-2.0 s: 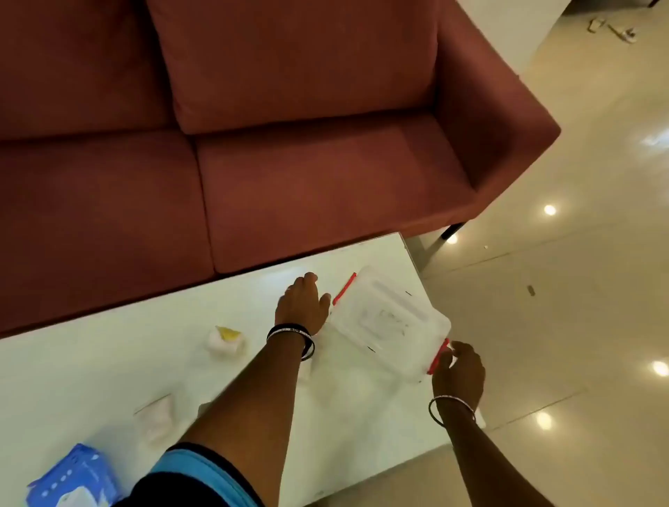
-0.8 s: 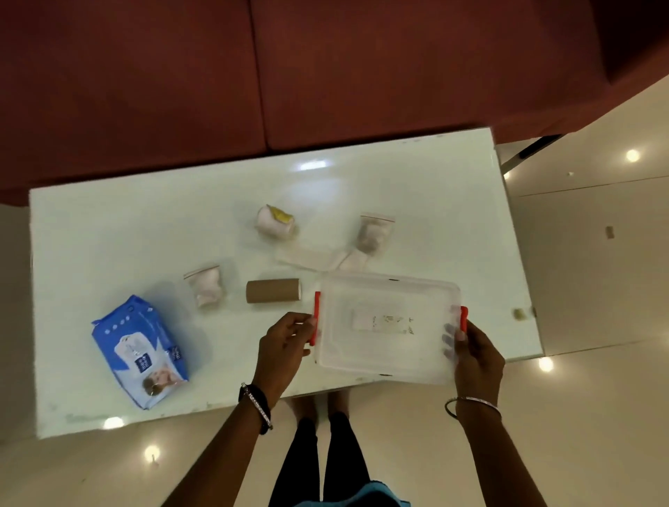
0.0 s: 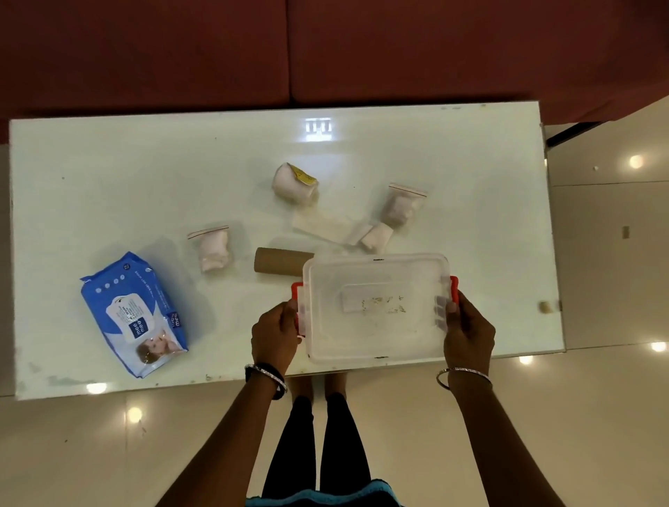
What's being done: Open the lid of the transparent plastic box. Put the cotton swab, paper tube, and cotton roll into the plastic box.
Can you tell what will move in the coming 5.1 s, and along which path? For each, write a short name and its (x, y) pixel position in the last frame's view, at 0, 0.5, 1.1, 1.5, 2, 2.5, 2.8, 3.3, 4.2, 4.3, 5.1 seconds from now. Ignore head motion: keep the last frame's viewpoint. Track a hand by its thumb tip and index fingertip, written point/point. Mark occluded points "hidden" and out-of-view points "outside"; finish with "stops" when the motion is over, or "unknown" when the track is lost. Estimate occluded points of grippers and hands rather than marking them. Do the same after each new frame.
clear plastic lid: (376, 307) (376, 310) (380, 310) (381, 310) (378, 311) (467, 360) (537, 294) (517, 234) (495, 248) stops
left hand: (288, 303)/(300, 306) (296, 310)/(311, 307) (297, 307)/(312, 306) (299, 304)/(312, 310) (299, 305)/(311, 313) (294, 308)/(307, 312) (295, 309)/(309, 311) (295, 310)/(310, 309) (252, 291)/(262, 298) (214, 285)/(224, 286) (212, 253)/(206, 261)
right hand: (452, 302)/(453, 284) (452, 307)/(441, 312) (331, 306)/(333, 284) (295, 330)/(302, 292) (294, 345)/(308, 281) (467, 366)/(468, 343) (566, 320)/(566, 308) (540, 286)/(546, 278) (449, 268)/(438, 258) (397, 257)/(385, 249) (279, 267)/(272, 245)

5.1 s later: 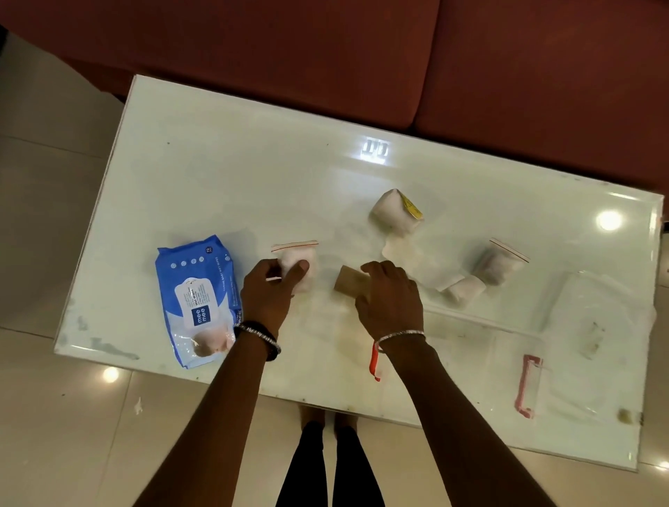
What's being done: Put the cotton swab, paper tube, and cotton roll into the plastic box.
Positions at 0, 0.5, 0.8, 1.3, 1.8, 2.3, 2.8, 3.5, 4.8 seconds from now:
brown cardboard tube: (359, 284) (349, 259) (449, 314) (406, 344) (415, 338) stops
small zip bag of white cotton: (296, 263) (292, 305) (325, 314) (371, 339) (384, 347) (444, 362) (428, 338) (434, 337) (434, 337)
small zip bag of grayish cotton swabs: (500, 262) (500, 262) (500, 262) (500, 262) (500, 262) (500, 262) (500, 262) (500, 262) (553, 274)
cotton roll with yellow label: (396, 211) (396, 211) (396, 211) (396, 211) (396, 211) (396, 211) (396, 211) (399, 214) (406, 289)
left hand: (304, 262)/(290, 267) (296, 303)/(288, 300) (331, 314)/(326, 305) (370, 334)/(372, 327) (390, 342)/(376, 337) (411, 352)/(409, 349) (391, 364)/(397, 344) (397, 226)/(398, 200) (427, 295)/(395, 269)
right hand: (367, 295)/(363, 270) (345, 277)/(358, 254) (440, 312)/(464, 293) (396, 339)/(410, 332) (432, 337)/(429, 337) (444, 368)/(442, 354) (423, 333)/(436, 332) (488, 314)/(486, 323) (553, 272)/(556, 272)

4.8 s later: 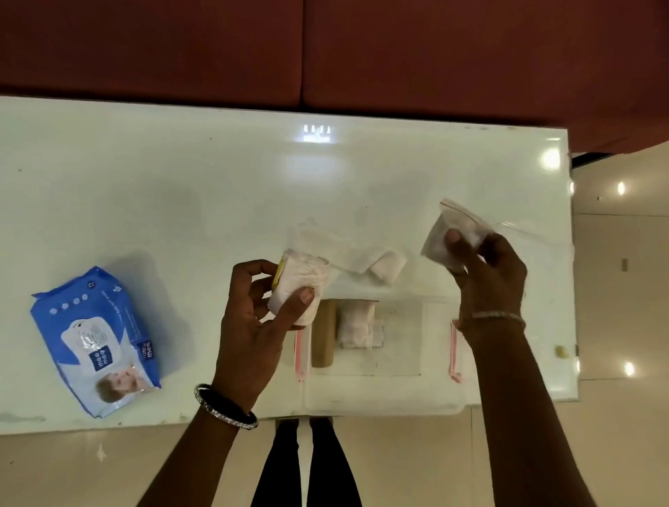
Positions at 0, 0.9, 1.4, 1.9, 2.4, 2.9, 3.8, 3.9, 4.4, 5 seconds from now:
small zip bag of grayish cotton swabs: (455, 236) (394, 324) (392, 323) (392, 323) (392, 323) (392, 323) (392, 323) (392, 323) hidden hidden
cotton roll with yellow label: (299, 286) (328, 350) (361, 393) (380, 363) (358, 364) stops
white gauze bandage roll: (387, 267) (387, 267) (387, 267) (387, 267) (387, 267) (387, 267) (374, 252) (370, 265) (276, 275) (105, 255)
left hand: (308, 293)/(278, 269) (338, 362)/(318, 334) (352, 381)/(360, 362) (313, 376)/(308, 348) (315, 374)/(310, 352) (309, 274)/(310, 274) (334, 246)/(341, 224) (344, 251)/(352, 220) (276, 301)/(269, 251) (81, 297)/(86, 251)
right hand: (452, 235)/(460, 232) (392, 322)/(420, 310) (364, 405)/(369, 366) (379, 365)/(390, 349) (359, 357)/(381, 353) (407, 252)/(417, 245) (386, 267)/(386, 236) (385, 277)/(381, 243) (322, 284)/(307, 228) (154, 301)/(158, 255)

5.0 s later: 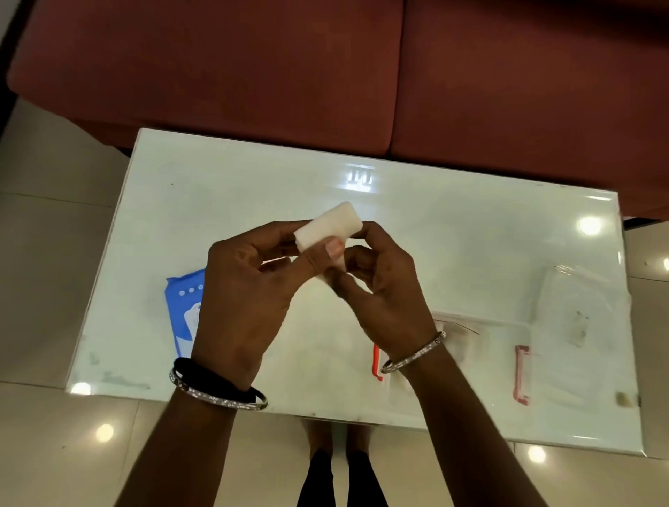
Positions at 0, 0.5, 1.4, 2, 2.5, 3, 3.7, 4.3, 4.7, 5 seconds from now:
white gauze bandage roll: (328, 227) (278, 234) (323, 272) (351, 283) (364, 284) (370, 289) (374, 295) (372, 291) (371, 299) (372, 308)
left hand: (335, 244)/(325, 221) (279, 245)/(273, 236) (328, 282)/(323, 261) (340, 281)/(347, 273) (358, 291)/(352, 270) (354, 289)/(363, 278) (365, 297)/(366, 281) (352, 283)/(364, 285) (361, 302)/(363, 283) (360, 304)/(366, 301)
right hand: (327, 271)/(334, 238) (367, 275)/(350, 271) (335, 260)/(330, 243) (356, 294)/(352, 269) (378, 287)/(370, 269) (392, 288)/(375, 272) (387, 304)/(383, 282) (385, 300)/(382, 282) (387, 300)/(379, 285) (380, 319)/(379, 287)

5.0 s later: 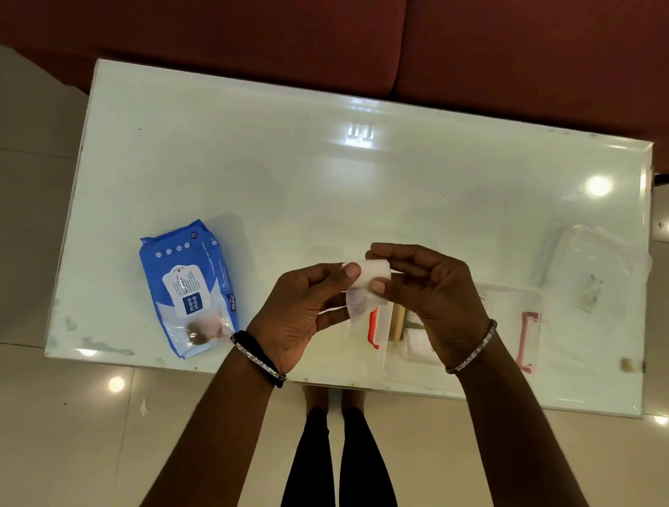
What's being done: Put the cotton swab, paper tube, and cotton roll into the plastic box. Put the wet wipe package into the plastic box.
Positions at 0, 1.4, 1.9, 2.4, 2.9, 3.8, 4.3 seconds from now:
white gauze bandage roll: (368, 275) (371, 296) (375, 289) (387, 311) (488, 343) (475, 350) hidden
left hand: (354, 270)/(361, 267) (363, 283)/(368, 278) (363, 282)/(365, 275) (383, 315)/(383, 291) (392, 313)/(406, 301) (393, 321)/(407, 296) (259, 311)/(263, 300)
right hand: (377, 287)/(376, 250) (383, 309)/(375, 277) (383, 299)/(378, 274) (405, 310)/(388, 293) (480, 345)/(488, 341) (470, 358)/(470, 342) (364, 285)/(361, 291)

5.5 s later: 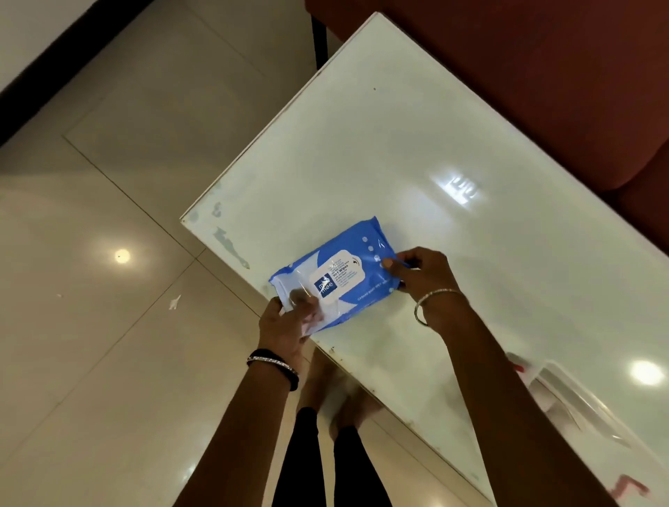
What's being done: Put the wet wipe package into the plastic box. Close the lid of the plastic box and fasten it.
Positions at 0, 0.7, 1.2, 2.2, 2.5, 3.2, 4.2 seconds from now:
blue wet wipes package: (337, 276) (516, 387) (555, 446) (499, 410) (528, 422) (522, 430) (522, 430)
left hand: (320, 301)/(314, 287) (489, 372)/(477, 338) (565, 433)/(552, 401) (528, 463)/(567, 440) (651, 473)/(657, 473) outside outside
right hand: (382, 261)/(392, 263) (605, 430)/(577, 406) (625, 488)/(615, 493) (551, 480)/(565, 451) outside outside outside

